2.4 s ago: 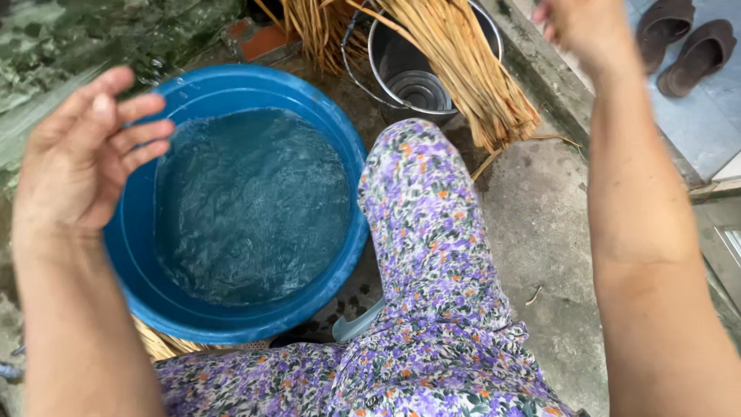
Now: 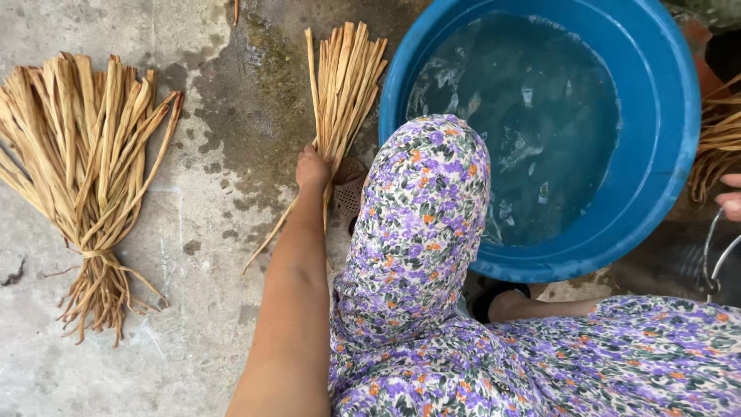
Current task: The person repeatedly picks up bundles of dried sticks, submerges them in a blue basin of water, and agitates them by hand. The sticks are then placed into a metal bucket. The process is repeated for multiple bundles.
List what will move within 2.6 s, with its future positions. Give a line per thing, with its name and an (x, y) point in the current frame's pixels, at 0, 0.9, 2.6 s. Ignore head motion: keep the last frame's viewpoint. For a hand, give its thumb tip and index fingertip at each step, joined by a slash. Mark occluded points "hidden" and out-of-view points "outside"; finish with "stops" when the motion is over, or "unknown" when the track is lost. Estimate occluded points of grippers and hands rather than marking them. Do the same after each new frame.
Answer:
handful of dried sticks: (332, 110) (314, 97) (472, 112)
left hand: (338, 153)/(314, 142) (315, 124)/(306, 117) (424, 122)/(425, 93)

